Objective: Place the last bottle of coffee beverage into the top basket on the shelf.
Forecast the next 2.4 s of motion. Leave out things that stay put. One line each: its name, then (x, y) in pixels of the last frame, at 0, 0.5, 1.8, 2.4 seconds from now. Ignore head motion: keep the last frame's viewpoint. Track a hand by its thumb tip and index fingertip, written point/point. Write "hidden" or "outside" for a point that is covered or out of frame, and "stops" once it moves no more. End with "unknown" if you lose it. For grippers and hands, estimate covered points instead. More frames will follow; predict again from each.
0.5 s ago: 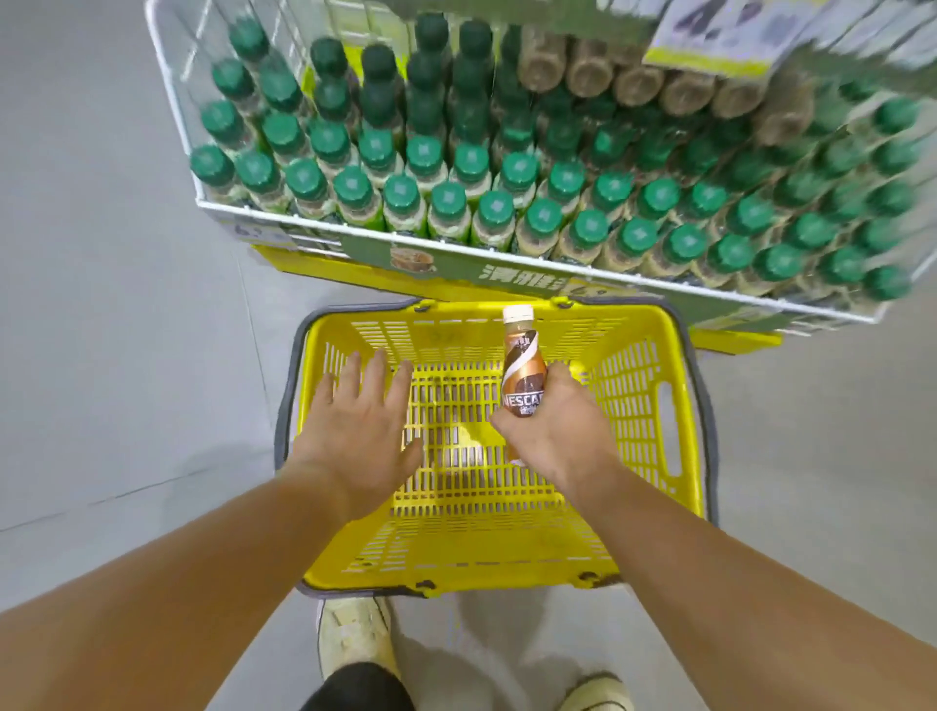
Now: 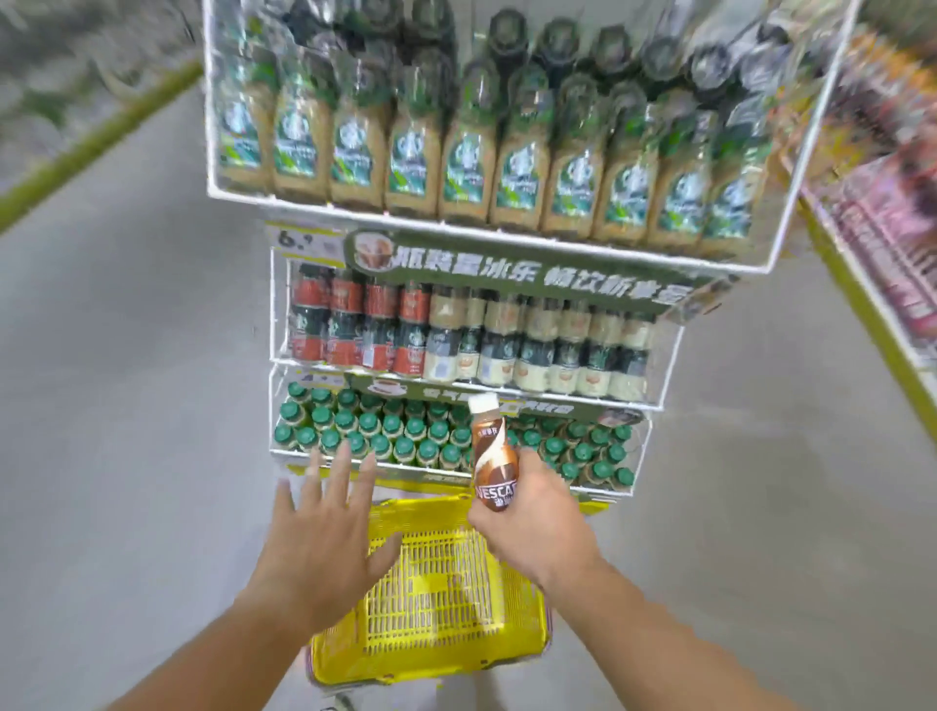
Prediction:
brown Nescafe coffee bottle with white cap: (493, 454) outside outside outside
left hand: (393, 543)/(352, 486) (383, 165)/(289, 78) unknown
right hand: (474, 503)/(501, 481) outside outside outside

